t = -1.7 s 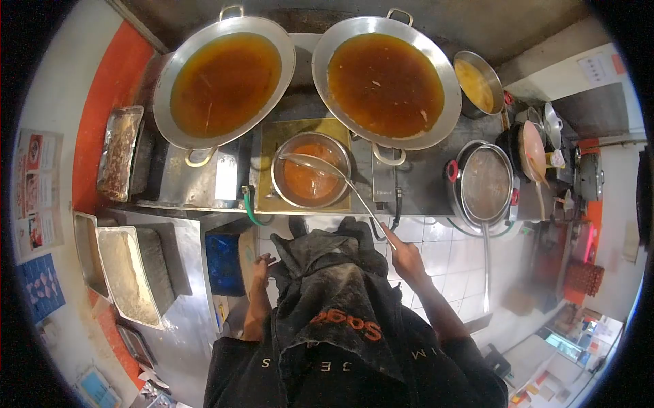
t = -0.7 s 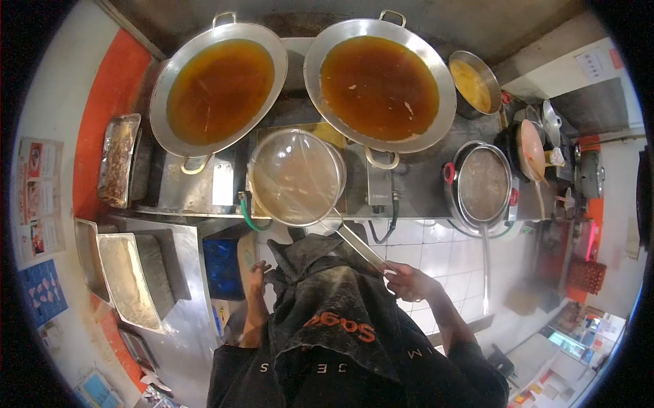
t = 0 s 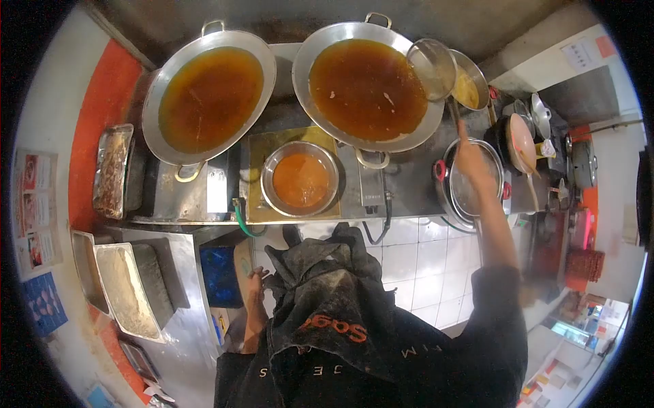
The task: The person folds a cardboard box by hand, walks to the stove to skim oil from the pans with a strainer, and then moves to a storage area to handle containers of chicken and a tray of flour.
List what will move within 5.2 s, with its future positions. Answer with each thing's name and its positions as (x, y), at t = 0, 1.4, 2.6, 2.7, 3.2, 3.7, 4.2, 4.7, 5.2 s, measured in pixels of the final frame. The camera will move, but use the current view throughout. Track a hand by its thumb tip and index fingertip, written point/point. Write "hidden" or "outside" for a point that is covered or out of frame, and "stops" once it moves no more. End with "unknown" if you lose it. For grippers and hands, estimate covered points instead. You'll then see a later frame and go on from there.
round metal mesh skimmer with flat handle: (432, 69) (370, 99) (347, 102) (331, 116) (309, 175) (305, 181) (312, 175) (325, 96) (433, 72)
right hand: (461, 148)/(463, 122) (410, 180)/(409, 157) (404, 211)/(407, 179) (395, 232)/(398, 200) (384, 252)/(376, 234) (390, 254)/(379, 236) (380, 256)/(373, 243) (401, 231)/(395, 208) (443, 154)/(454, 125)

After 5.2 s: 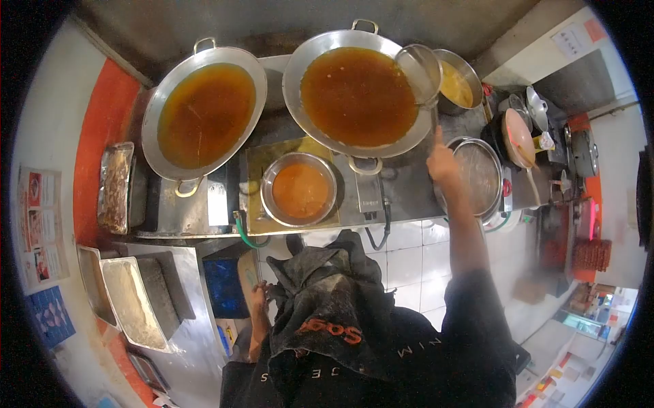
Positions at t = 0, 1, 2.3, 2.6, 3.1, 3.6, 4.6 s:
round metal mesh skimmer with flat handle: (420, 74) (344, 82) (340, 104) (339, 105) (340, 108) (300, 172) (310, 178)
left hand: (263, 282)/(265, 281) (262, 274)/(264, 273) (266, 270)/(268, 268) (265, 273)/(268, 271) (267, 269)/(268, 269) (264, 277)/(267, 275) (263, 278)/(265, 276)
right hand: (436, 156)/(444, 126) (377, 154)/(378, 133) (391, 192)/(392, 166) (392, 193)/(392, 168) (391, 195)/(392, 171) (391, 250)/(383, 225) (394, 260)/(383, 242)

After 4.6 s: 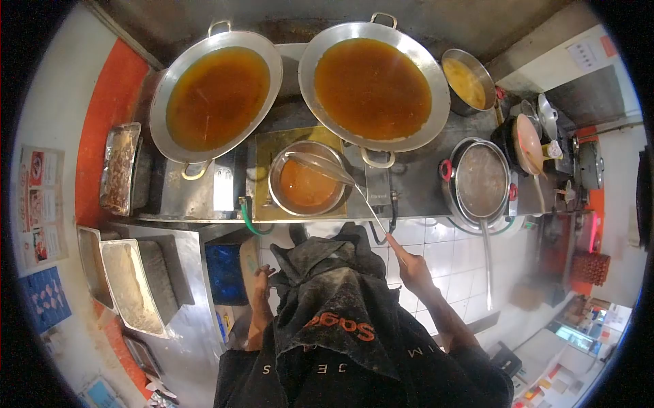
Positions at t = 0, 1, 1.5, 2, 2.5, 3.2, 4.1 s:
round metal mesh skimmer with flat handle: (322, 167) (368, 78) (431, 74) (372, 82) (354, 80) (354, 89) (355, 99)
right hand: (402, 256)/(391, 237) (429, 204)/(428, 176) (446, 154)/(452, 127) (396, 154)/(397, 134) (384, 158)/(388, 137) (394, 174)/(396, 151) (402, 205)/(404, 178)

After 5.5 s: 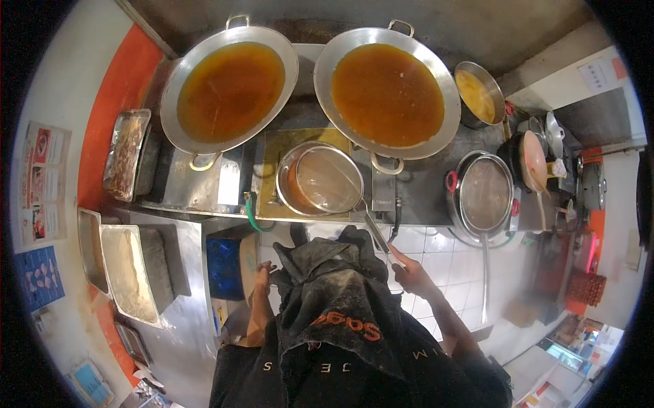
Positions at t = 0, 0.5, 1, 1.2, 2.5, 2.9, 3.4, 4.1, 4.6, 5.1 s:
round metal mesh skimmer with flat handle: (329, 180) (313, 130) (452, 67) (433, 88) (371, 108) (449, 72) (422, 107) (382, 110) (406, 88) (434, 87)
right hand: (395, 264)/(392, 245) (415, 255)/(401, 233) (473, 146)/(480, 122) (454, 164)/(457, 141) (426, 199)/(423, 178) (470, 160)/(477, 137) (447, 185)/(450, 163) (423, 201)/(426, 180) (444, 188)/(446, 166) (432, 160)/(443, 139)

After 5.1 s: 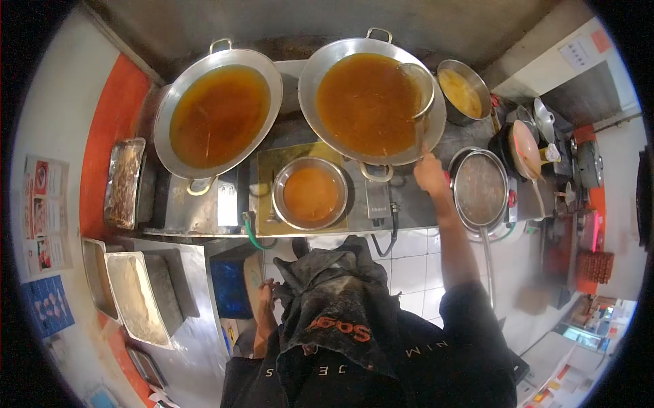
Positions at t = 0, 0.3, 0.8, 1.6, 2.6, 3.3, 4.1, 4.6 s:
round metal mesh skimmer with flat handle: (415, 91) (377, 91) (351, 83) (411, 70) (360, 104) (351, 112) (300, 197) (319, 202)
left hand: (270, 279)/(273, 278) (269, 281)/(272, 277) (268, 279)/(270, 274) (273, 282)/(274, 280) (272, 283)/(276, 279) (270, 280)/(272, 276) (249, 294)/(252, 290) (267, 309)/(270, 306)
right hand: (420, 163)/(429, 141) (388, 157)/(392, 140) (372, 152)/(377, 134) (442, 150)/(445, 129) (397, 180)/(400, 159) (397, 200)/(398, 178) (382, 290)/(373, 269) (372, 294)/(372, 274)

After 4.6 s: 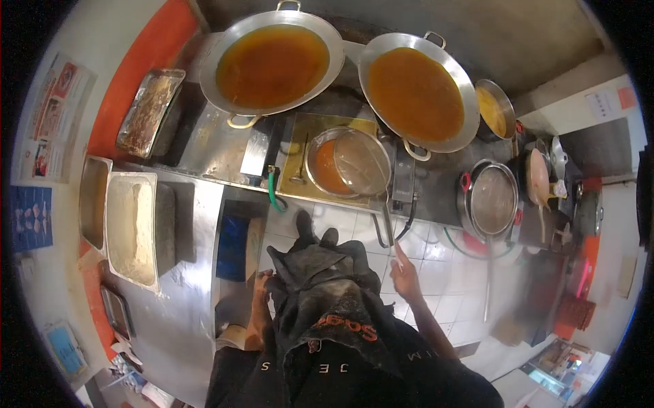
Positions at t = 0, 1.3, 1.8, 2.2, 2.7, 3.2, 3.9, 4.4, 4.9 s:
round metal mesh skimmer with flat handle: (362, 163) (270, 64) (230, 79) (214, 82) (261, 39) (281, 41) (226, 59) (213, 67) (223, 74)
left hand: (268, 271)/(271, 269) (232, 289)/(238, 289) (231, 290)/(237, 289) (232, 290)/(238, 289) (228, 289)/(231, 280) (224, 285)/(229, 278) (216, 281)/(228, 277) (228, 285)/(233, 278) (233, 280)/(238, 274)
right hand: (394, 263)/(397, 245) (301, 113)/(304, 96) (264, 126)/(272, 110) (257, 124)/(265, 110) (309, 90)/(309, 70) (300, 102)/(307, 77) (244, 108)/(255, 93) (241, 117)/(251, 100) (272, 122)/(277, 107)

